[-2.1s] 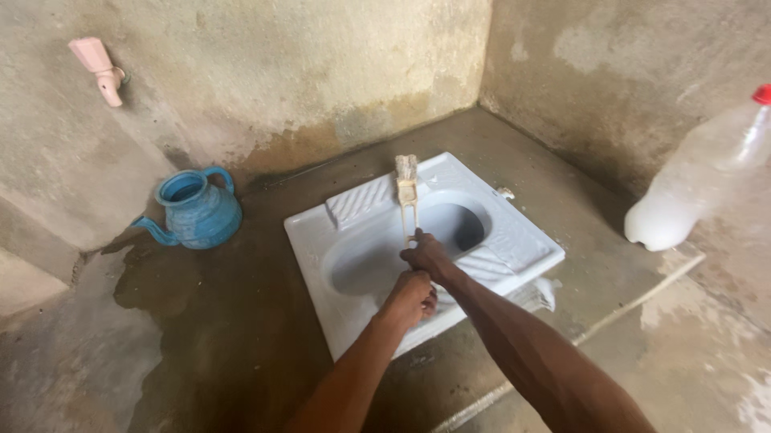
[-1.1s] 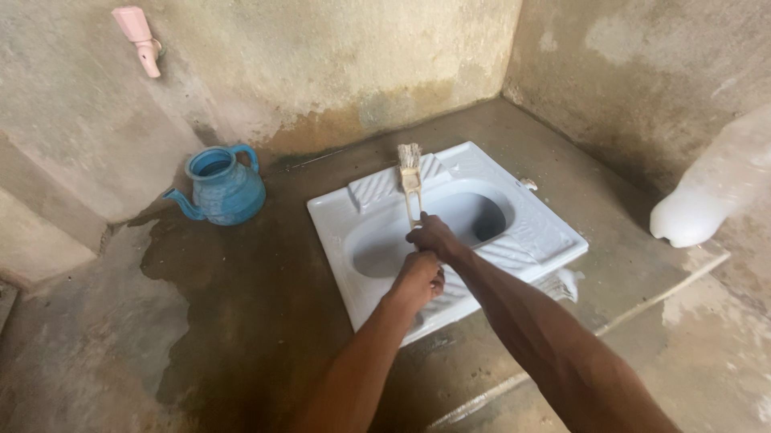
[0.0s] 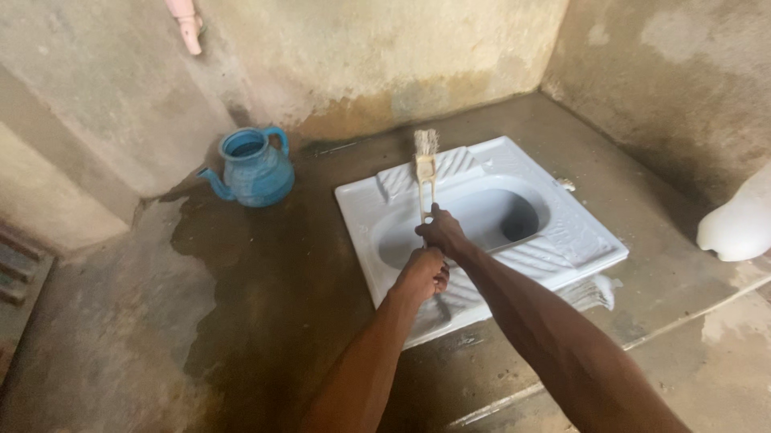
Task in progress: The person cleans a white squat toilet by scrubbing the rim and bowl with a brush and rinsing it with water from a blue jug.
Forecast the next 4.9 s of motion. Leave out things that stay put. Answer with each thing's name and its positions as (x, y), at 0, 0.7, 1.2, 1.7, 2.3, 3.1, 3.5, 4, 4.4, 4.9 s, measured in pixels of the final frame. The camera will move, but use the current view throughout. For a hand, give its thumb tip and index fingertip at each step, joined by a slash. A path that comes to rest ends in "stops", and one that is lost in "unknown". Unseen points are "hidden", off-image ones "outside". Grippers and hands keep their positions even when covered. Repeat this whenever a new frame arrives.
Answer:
cream long-handled toilet brush: (428, 204) (401, 209) (386, 211) (362, 233) (358, 233) (361, 224) (381, 220) (408, 213) (430, 206) (414, 209)
left hand: (439, 258)/(442, 261) (425, 256)/(426, 259) (415, 257)/(421, 263) (393, 289)/(395, 294) (397, 289)/(398, 293) (390, 277)/(396, 282) (415, 276)/(421, 281) (442, 270)/(449, 275) (458, 262)/(460, 265) (454, 263)/(456, 266)
right hand: (416, 230)/(433, 211) (397, 237)/(409, 217) (384, 239)/(396, 209) (365, 266)/(375, 234) (361, 267)/(368, 237) (361, 254)/(370, 228) (381, 246)/(392, 219) (408, 239)/(420, 212) (424, 231)/(440, 205) (416, 238)/(428, 208)

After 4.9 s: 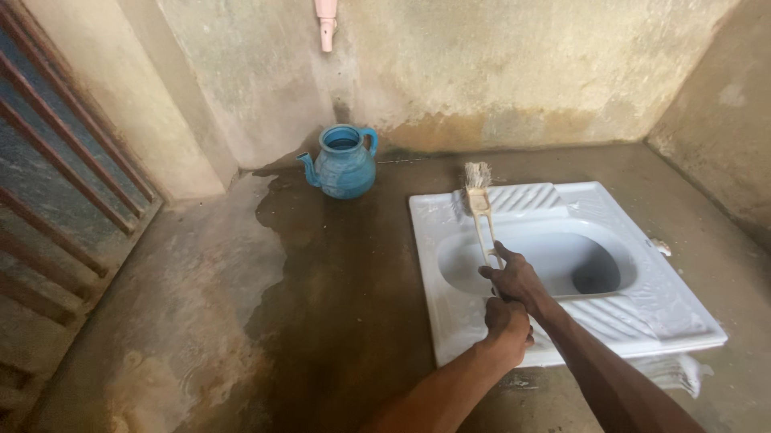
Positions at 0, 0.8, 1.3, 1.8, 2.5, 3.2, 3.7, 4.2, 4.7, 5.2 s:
cream long-handled toilet brush: (487, 241) (485, 239) (480, 235) (467, 236) (465, 240) (467, 239) (502, 235) (524, 235) (503, 238) (504, 237)
left hand: (518, 306)/(519, 310) (513, 304)/(512, 304) (522, 296)/(524, 300) (514, 300)/(518, 304) (511, 300)/(516, 309) (507, 301)/(511, 305) (524, 299)/(528, 302) (538, 300)/(539, 297) (546, 296)/(557, 306) (548, 303)/(554, 307)
right hand: (483, 270)/(500, 243) (478, 265)/(495, 242) (479, 264)/(492, 239) (471, 276)/(480, 244) (465, 275)/(476, 242) (467, 274)/(478, 243) (494, 265)/(512, 240) (514, 262)/(534, 241) (505, 269)/(515, 240) (505, 273)/(513, 246)

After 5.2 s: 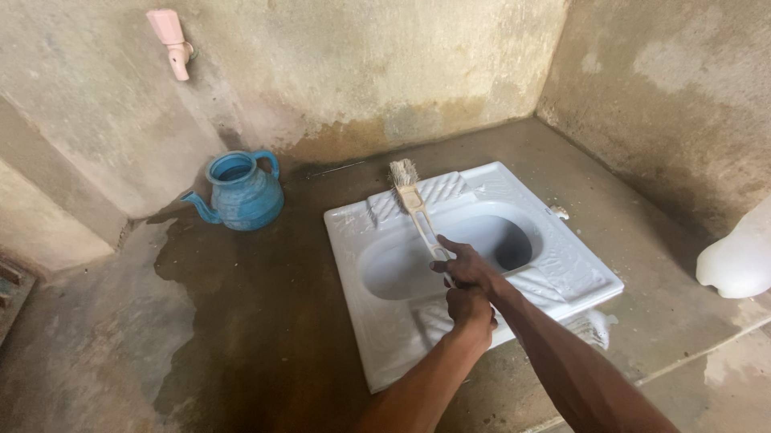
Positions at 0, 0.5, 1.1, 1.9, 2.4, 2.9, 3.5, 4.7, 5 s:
cream long-handled toilet brush: (426, 233) (438, 229) (431, 228) (412, 237) (467, 218) (481, 220) (528, 241) (546, 259) (566, 281)
left hand: (476, 289)/(482, 292) (474, 287)/(481, 292) (478, 288)/(480, 287) (459, 295)/(466, 299) (489, 277)/(487, 280) (507, 275)/(504, 277) (558, 306)/(561, 308) (587, 337)/(596, 343) (626, 368)/(635, 376)
right hand: (434, 268)/(439, 239) (439, 259)/(450, 231) (436, 261)/(443, 231) (417, 274)/(423, 239) (460, 247)/(478, 222) (476, 243)/(493, 219) (524, 274)/(540, 247) (544, 296)/(555, 262) (568, 321)/(576, 282)

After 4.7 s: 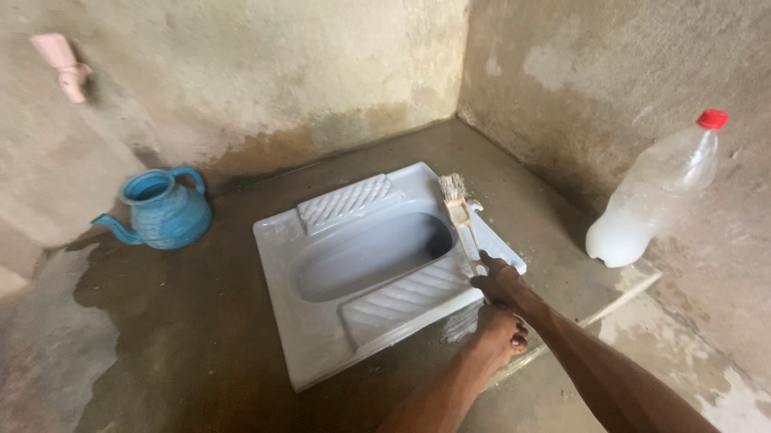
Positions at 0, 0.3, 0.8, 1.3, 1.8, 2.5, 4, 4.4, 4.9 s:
cream long-handled toilet brush: (471, 247) (488, 265) (506, 276) (499, 291) (483, 311) (455, 318) (424, 322) (452, 310) (418, 323)
left hand: (509, 313)/(516, 317) (541, 336)/(546, 341) (556, 357)/(566, 364) (561, 369)/(566, 379) (536, 387)/(543, 392) (503, 401)/(505, 405) (491, 396)/(498, 401) (492, 386)/(501, 397) (479, 390)/(486, 395)
right hand: (472, 280)/(482, 249) (494, 300)/(500, 265) (510, 317)/(519, 290) (508, 329)/(513, 301) (484, 342)/(492, 336) (457, 358)/(467, 354) (435, 366)/(436, 346) (449, 345)/(456, 336) (427, 349)/(431, 346)

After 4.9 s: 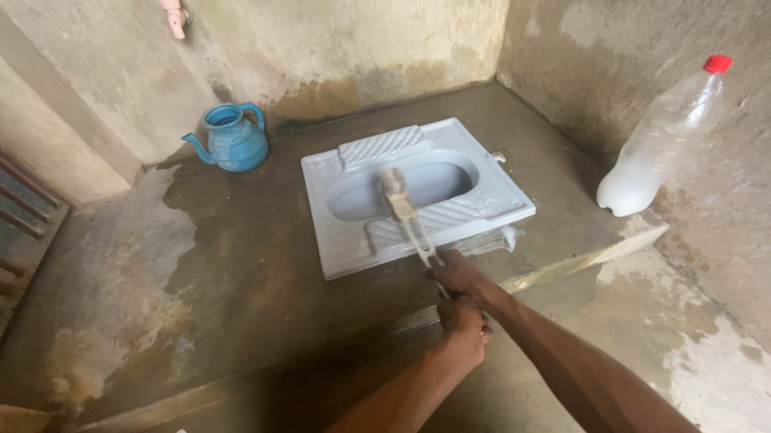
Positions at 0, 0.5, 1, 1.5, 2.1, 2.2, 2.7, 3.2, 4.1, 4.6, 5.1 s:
cream long-handled toilet brush: (422, 244) (406, 244) (416, 243) (441, 237) (409, 247) (428, 240) (399, 251) (413, 246) (392, 253) (428, 246) (436, 250)
left hand: (467, 301)/(473, 305) (456, 300)/(466, 304) (463, 305)/(472, 309) (472, 299)/(479, 305) (462, 305)/(470, 311) (471, 305)/(478, 309) (454, 312)/(463, 317) (459, 315)/(466, 320) (450, 314)/(461, 320) (468, 317)/(478, 324) (470, 322)/(480, 331)
right hand: (428, 267)/(432, 268) (415, 273)/(416, 265) (422, 273)/(425, 266) (437, 262)/(443, 260) (419, 274)/(420, 270) (431, 267)/(436, 267) (409, 280)/(408, 266) (420, 279)/(422, 269) (404, 287)/(401, 274) (429, 282)/(432, 268) (435, 285)/(443, 272)

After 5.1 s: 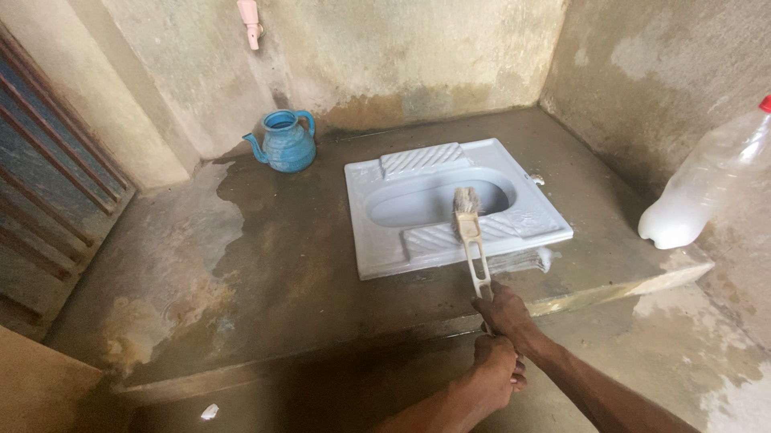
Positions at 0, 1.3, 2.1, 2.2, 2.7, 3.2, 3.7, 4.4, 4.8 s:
cream long-handled toilet brush: (478, 267) (454, 269) (453, 270) (470, 266) (444, 272) (490, 265) (440, 267) (441, 277) (498, 271)
left hand: (506, 345)/(516, 356) (493, 345)/(503, 355) (496, 346)/(504, 355) (507, 346)/(515, 354) (490, 339)/(498, 349) (508, 340)/(513, 349) (485, 335)/(493, 344) (489, 355)/(499, 360) (518, 350)/(525, 357)
right hand: (474, 302)/(482, 290) (458, 303)/(460, 291) (457, 303)/(461, 289) (472, 300)/(477, 288) (448, 303)/(447, 292) (481, 291)/(492, 293) (443, 298)/(447, 290) (447, 312)/(449, 300) (488, 304)/(493, 308)

